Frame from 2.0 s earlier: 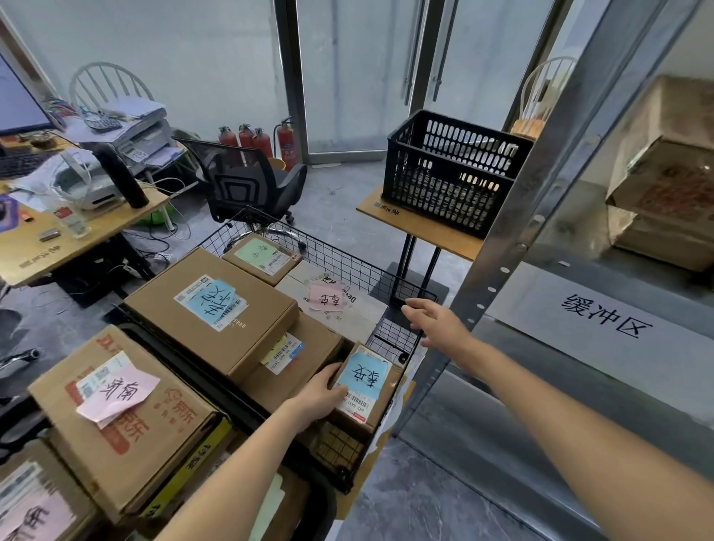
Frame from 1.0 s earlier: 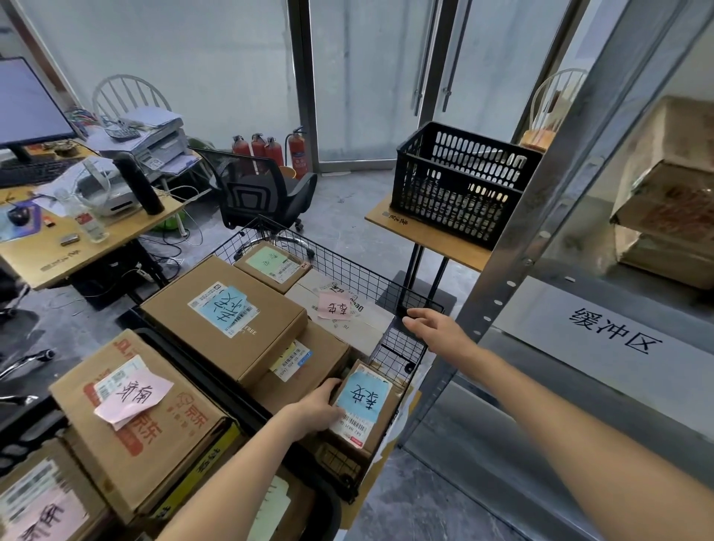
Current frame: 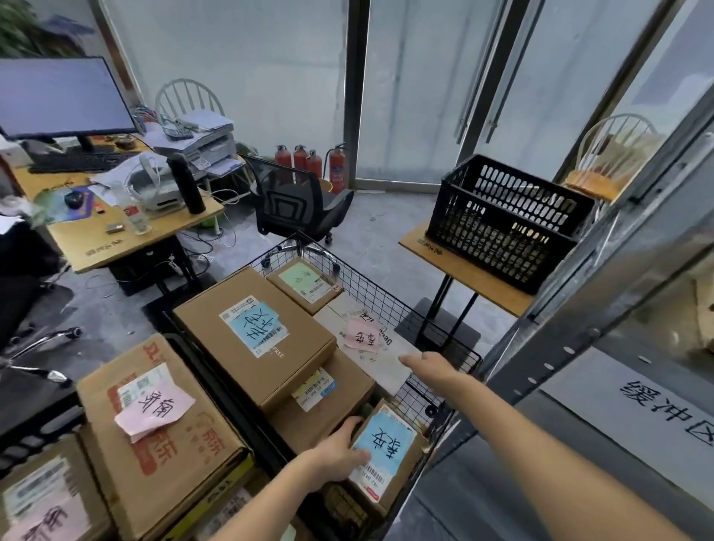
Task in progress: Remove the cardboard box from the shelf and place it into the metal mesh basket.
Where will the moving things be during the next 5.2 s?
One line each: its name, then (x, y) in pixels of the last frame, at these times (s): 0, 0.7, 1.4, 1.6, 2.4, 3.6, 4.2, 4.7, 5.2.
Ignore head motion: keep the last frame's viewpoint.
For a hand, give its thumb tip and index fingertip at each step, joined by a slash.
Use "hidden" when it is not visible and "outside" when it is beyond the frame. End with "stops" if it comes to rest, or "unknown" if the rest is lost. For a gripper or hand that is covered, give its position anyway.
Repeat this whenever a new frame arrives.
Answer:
small cardboard box with blue note: (385, 453) (381, 443) (391, 429) (392, 430) (393, 417) (313, 250) (301, 252) (292, 261) (297, 266)
left hand: (372, 455)/(361, 419) (370, 440)/(359, 412) (380, 428)/(365, 409) (380, 427)/(364, 409) (378, 425)/(361, 414) (316, 261)/(309, 272) (300, 254)/(298, 264) (277, 289)/(260, 268) (292, 289)/(274, 265)
right hand: (399, 355)/(418, 356) (390, 347)/(391, 365) (400, 371)/(408, 380) (399, 391)/(405, 398) (399, 387)/(401, 389) (331, 266)/(330, 224) (300, 275)/(307, 239) (296, 289)/(298, 244) (315, 286)/(320, 239)

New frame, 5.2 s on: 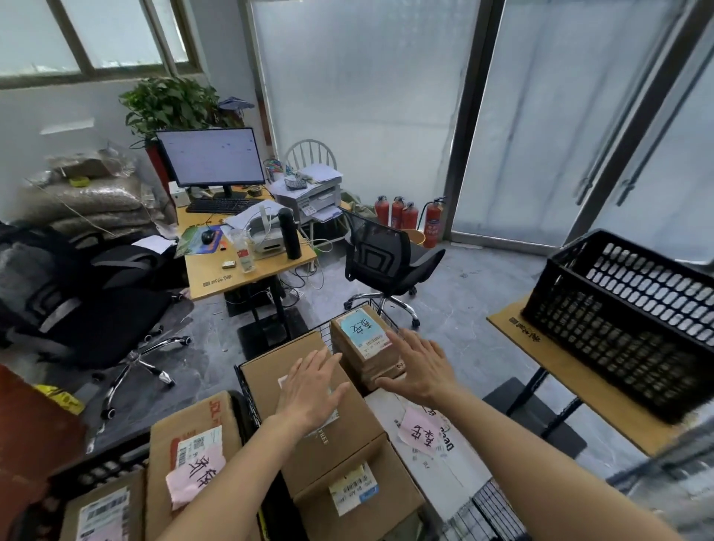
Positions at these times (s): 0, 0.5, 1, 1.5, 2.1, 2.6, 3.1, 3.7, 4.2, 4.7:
left hand: (349, 378)/(338, 346) outside/(465, 456) unknown
right hand: (375, 378)/(389, 325) outside/(582, 485) unknown

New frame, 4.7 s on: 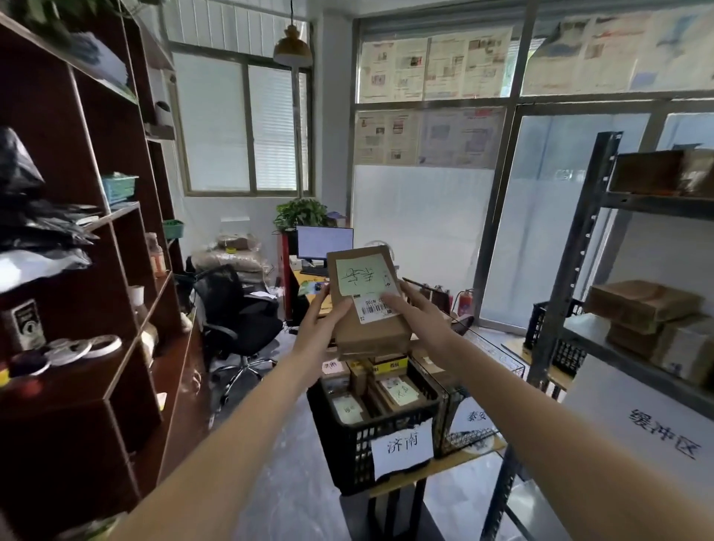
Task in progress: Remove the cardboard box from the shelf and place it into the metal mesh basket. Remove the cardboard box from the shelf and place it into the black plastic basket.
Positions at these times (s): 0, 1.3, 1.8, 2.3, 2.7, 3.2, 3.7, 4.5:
cardboard box with green note: (368, 301) (475, 311) (473, 327) (457, 337) stops
left hand: (351, 299)/(332, 285) (423, 301)/(421, 296) (429, 319)/(426, 312) (438, 338)/(427, 325) (441, 344)/(428, 326) (441, 345)/(428, 328) (439, 343)/(424, 327) (481, 321)/(478, 303)
right hand: (384, 295)/(395, 281) (479, 299)/(488, 298) (476, 314)/(484, 313) (462, 323)/(465, 324) (462, 330)/(461, 322) (460, 341)/(458, 323) (464, 341)/(462, 323) (497, 329)/(508, 309)

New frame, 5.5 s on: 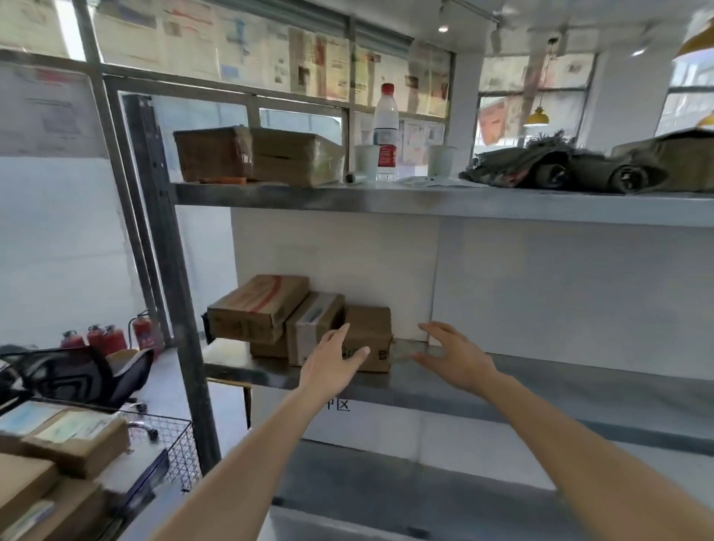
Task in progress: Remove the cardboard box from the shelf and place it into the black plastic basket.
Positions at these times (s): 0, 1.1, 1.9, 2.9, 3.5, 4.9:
cardboard box with pink note and black print: (367, 335) (381, 329) (356, 298) outside outside outside
left hand: (369, 345)/(348, 319) (367, 318)/(364, 315) (320, 308)/(325, 291) outside outside outside
right hand: (410, 351)/(420, 322) (402, 335)/(403, 311) (379, 306)/(374, 284) outside outside outside

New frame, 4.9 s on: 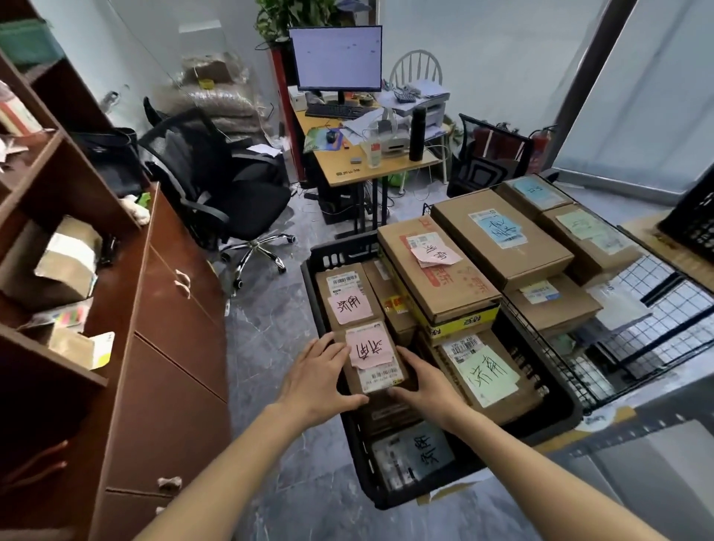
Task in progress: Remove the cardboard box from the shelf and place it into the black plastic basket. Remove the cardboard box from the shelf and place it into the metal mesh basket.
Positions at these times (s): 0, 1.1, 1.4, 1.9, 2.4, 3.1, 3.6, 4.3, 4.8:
left hand: (369, 392)/(349, 337) (407, 361)/(388, 319) (529, 358)/(502, 280) unknown
right hand: (387, 394)/(398, 344) (439, 368)/(443, 324) (585, 391)/(592, 307) unknown

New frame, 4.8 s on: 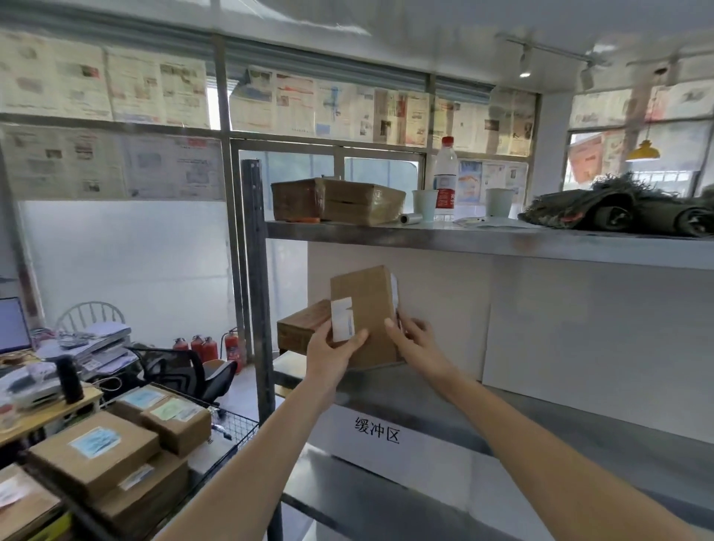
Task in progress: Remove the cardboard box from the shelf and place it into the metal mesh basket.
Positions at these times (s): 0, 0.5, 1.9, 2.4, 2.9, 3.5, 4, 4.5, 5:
cardboard box with pink note and white tape: (365, 317) (225, 359) (114, 443) (157, 433) (160, 474) (171, 509) (172, 502) (172, 502) (171, 490)
left hand: (365, 326)/(345, 317) (158, 383)/(151, 356) (98, 451)/(81, 410) (104, 443)/(88, 428) (120, 469)/(112, 465) (129, 497)/(118, 493) (157, 523)/(140, 505) (156, 530)/(144, 509) (144, 478)/(128, 466)
right hand: (387, 319)/(392, 306) (241, 387)/(244, 365) (132, 447)/(118, 392) (174, 431)/(164, 397) (183, 464)/(163, 444) (188, 499)/(167, 487) (191, 495)/(183, 482) (195, 490)/(191, 488) (182, 453)/(180, 441)

